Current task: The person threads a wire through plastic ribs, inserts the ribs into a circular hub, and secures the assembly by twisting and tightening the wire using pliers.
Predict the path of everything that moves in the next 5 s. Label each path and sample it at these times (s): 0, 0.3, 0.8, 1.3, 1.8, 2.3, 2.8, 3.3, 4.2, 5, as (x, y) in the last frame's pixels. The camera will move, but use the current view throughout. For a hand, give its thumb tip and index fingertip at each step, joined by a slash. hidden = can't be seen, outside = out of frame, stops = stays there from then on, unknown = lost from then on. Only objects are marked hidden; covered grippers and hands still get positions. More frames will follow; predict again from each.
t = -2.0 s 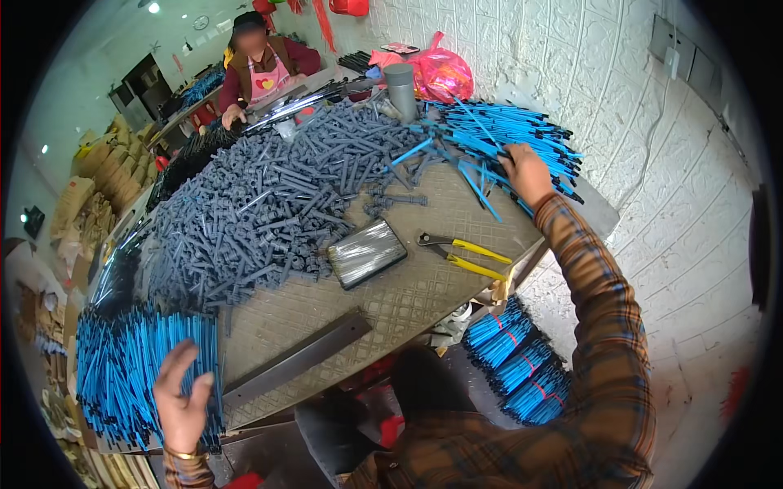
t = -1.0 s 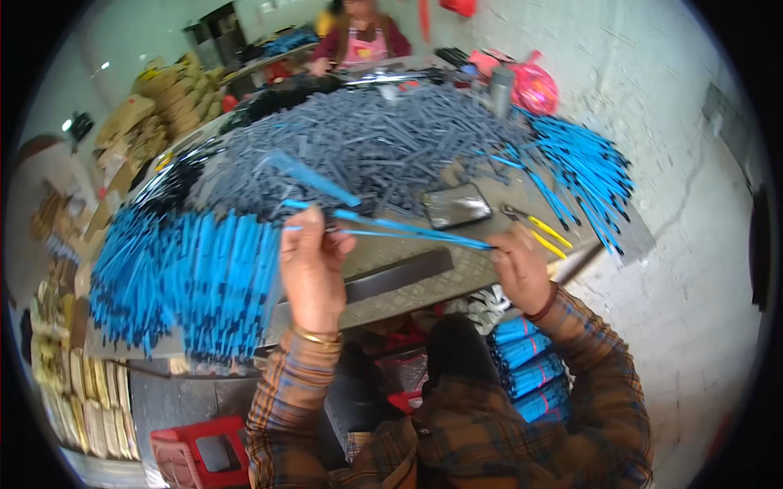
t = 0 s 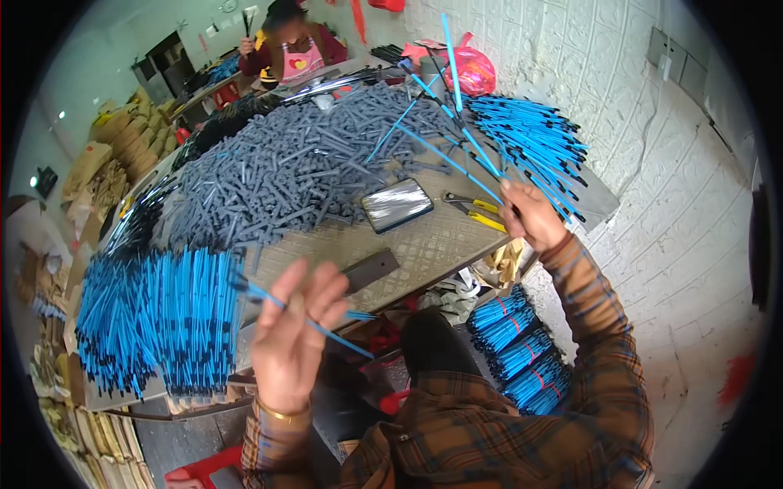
bundle of blue plastic ribs: (300, 315) (320, 304) (317, 328) (332, 347) (313, 300) (313, 303) (283, 339) (282, 340) (291, 338) (303, 335)
left hand: (292, 291)/(307, 263) (291, 272)/(299, 244) (289, 339)/(291, 324) (327, 345)/(341, 310) (291, 268)/(303, 244) (299, 281)/(292, 272) (246, 337)/(251, 328) (270, 353)/(276, 336) (285, 362)/(300, 349) (291, 334)/(301, 314)
right hand: (504, 184)/(507, 206) (470, 287)/(483, 306) (483, 197)/(487, 185) (518, 189)/(523, 181) (519, 290)/(519, 279) (454, 323)/(428, 327) (407, 198)/(394, 196) (395, 194)/(390, 193) (368, 138)/(379, 145) (572, 215)/(569, 203)

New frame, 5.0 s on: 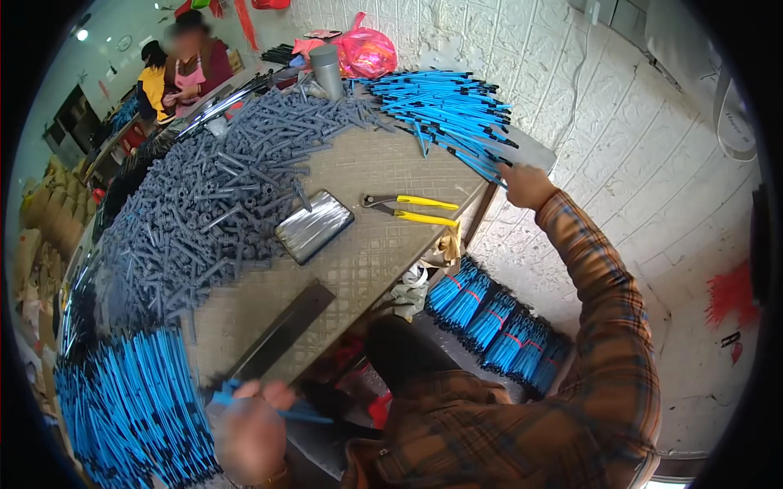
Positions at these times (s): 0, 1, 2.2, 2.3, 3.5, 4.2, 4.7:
bundle of blue plastic ribs: (263, 401) (281, 384) (272, 389) (280, 381) (267, 387) (275, 421) (237, 399)
left hand: (251, 404)/(252, 379) (278, 381)/(277, 348) (236, 374)/(230, 364) (239, 374)/(232, 363) (267, 384)/(257, 370) (274, 418)/(266, 393) (214, 380)/(211, 379)
right hand: (509, 182)/(504, 169) (478, 175)/(471, 178) (397, 371)/(365, 369) (396, 368)/(363, 352) (452, 137)/(451, 122) (438, 133)/(436, 144) (402, 360)/(394, 361)

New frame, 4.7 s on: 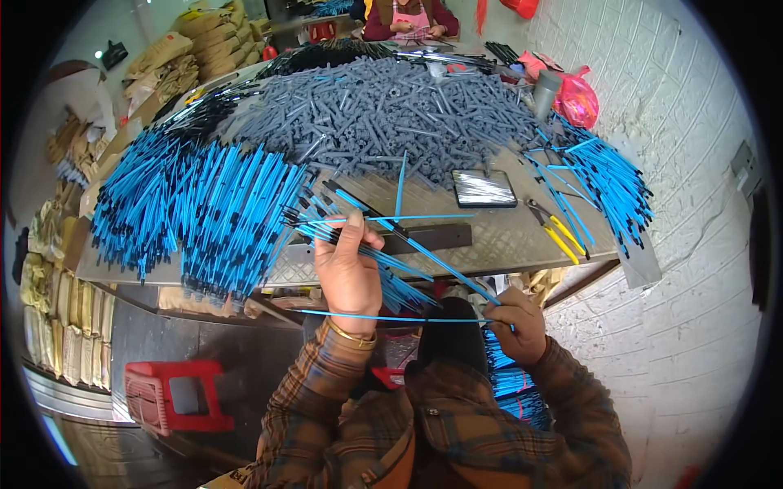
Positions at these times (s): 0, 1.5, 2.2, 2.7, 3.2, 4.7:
bundle of blue plastic ribs: (357, 251) (396, 269) (427, 263) (405, 274) (363, 258) (318, 341)
left hand: (354, 222)/(350, 220) (404, 255)/(407, 233) (413, 277)/(421, 255) (405, 291)/(415, 271) (383, 253)/(372, 235) (318, 393)/(337, 365)
right hand: (495, 319)/(492, 314) (558, 256)/(562, 254) (544, 230)/(543, 225) (585, 191)/(587, 194) (449, 322)/(448, 320) (406, 339)/(394, 307)

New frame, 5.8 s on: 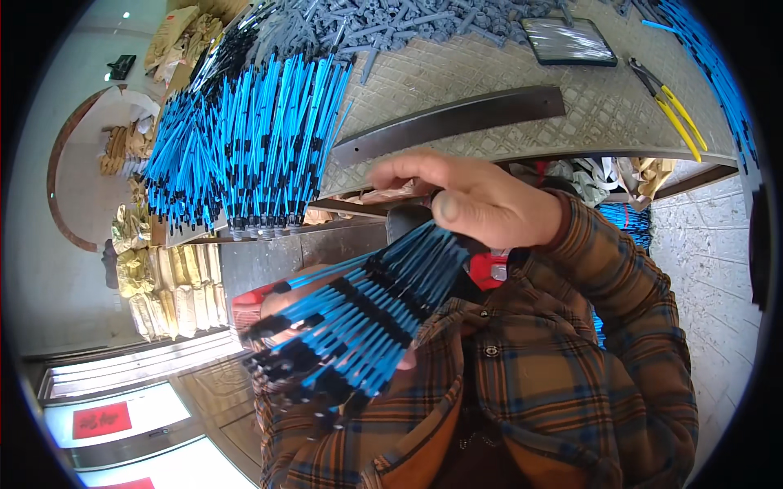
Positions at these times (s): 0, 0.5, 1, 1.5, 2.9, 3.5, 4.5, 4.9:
bundle of blue plastic ribs: (357, 315) (330, 304) (350, 313) (402, 179) (412, 162) stops
thin metal wire: hidden hidden hidden hidden (437, 132) (421, 137) (425, 136) (418, 143)
left hand: (394, 257)/(442, 300) (331, 276)/(355, 332) (369, 293)/(392, 338) (414, 225)/(423, 196) (434, 181)/(442, 161) (438, 187)/(444, 167) stops
right hand: (427, 258)/(376, 189) (467, 307)/(418, 228) (456, 292)/(401, 234) (473, 39)/(461, 39) (484, 127)/(464, 114) (468, 140)/(442, 126) (477, 143)/(447, 125) (475, 154)/(442, 136)

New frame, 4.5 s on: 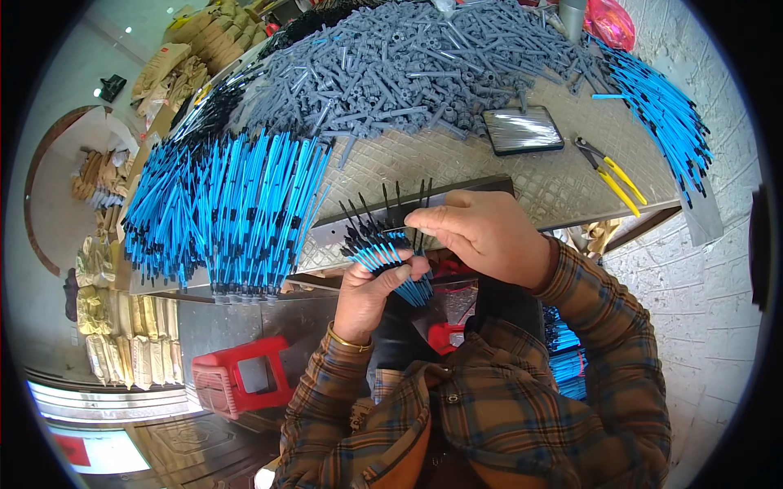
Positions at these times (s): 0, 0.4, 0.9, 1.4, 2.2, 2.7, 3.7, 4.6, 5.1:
thin metal wire: (399, 229) (394, 236) (388, 246) (384, 253) (384, 251) (383, 252) (353, 245) (368, 247) (381, 247)
thin metal wire: hidden hidden hidden hidden hidden hidden hidden (508, 124) (427, 226)
left hand: (405, 270)/(409, 252) (408, 272)/(412, 254) (412, 274)/(416, 258) (413, 277)/(418, 259) (414, 281)/(422, 263) (413, 278)/(418, 262) (414, 272)/(418, 260) (395, 273)/(405, 258) (407, 271)/(418, 259)
right hand: (440, 234)/(417, 220) (438, 244)/(413, 230) (431, 245)/(406, 235) (429, 257)/(408, 247) (429, 250)/(402, 246) (426, 263)/(409, 250) (397, 259)/(378, 248) (523, 126)/(523, 122) (459, 229)/(442, 219)

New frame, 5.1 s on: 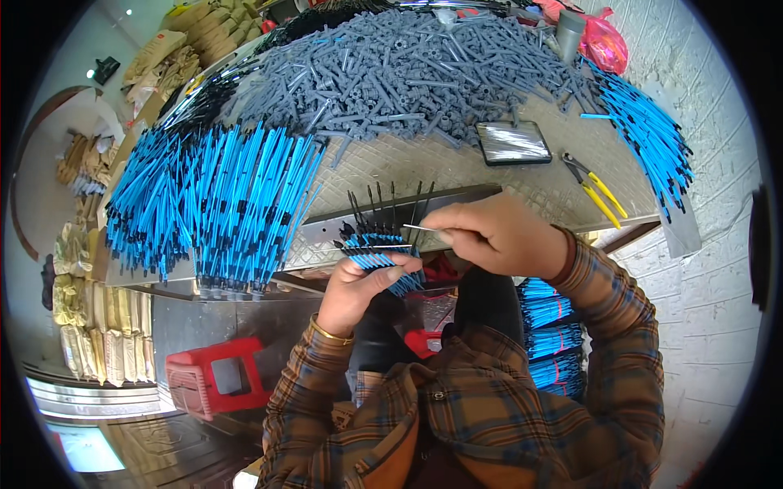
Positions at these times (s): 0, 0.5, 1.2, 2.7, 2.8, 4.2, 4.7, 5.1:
thin metal wire: (374, 247) (378, 253) (385, 266) (379, 270) (379, 270) (388, 273) (388, 278) (379, 256)
thin metal wire: (423, 227) (411, 230) (385, 232) (383, 241) (382, 241) (371, 251) (369, 249) (375, 231)
left hand: (398, 271)/(410, 260) (399, 275)/(406, 262) (405, 282)/(415, 267) (414, 291)/(423, 275) (413, 291)/(423, 275) (406, 296)/(418, 277) (410, 296)/(419, 280) (414, 278)/(425, 267)
right hand: (454, 231)/(439, 221) (439, 240)/(418, 227) (418, 250)/(391, 232) (407, 253)/(392, 235) (406, 253)/(391, 235) (397, 258)/(382, 248) (393, 258)/(396, 247) (422, 232)/(427, 222)

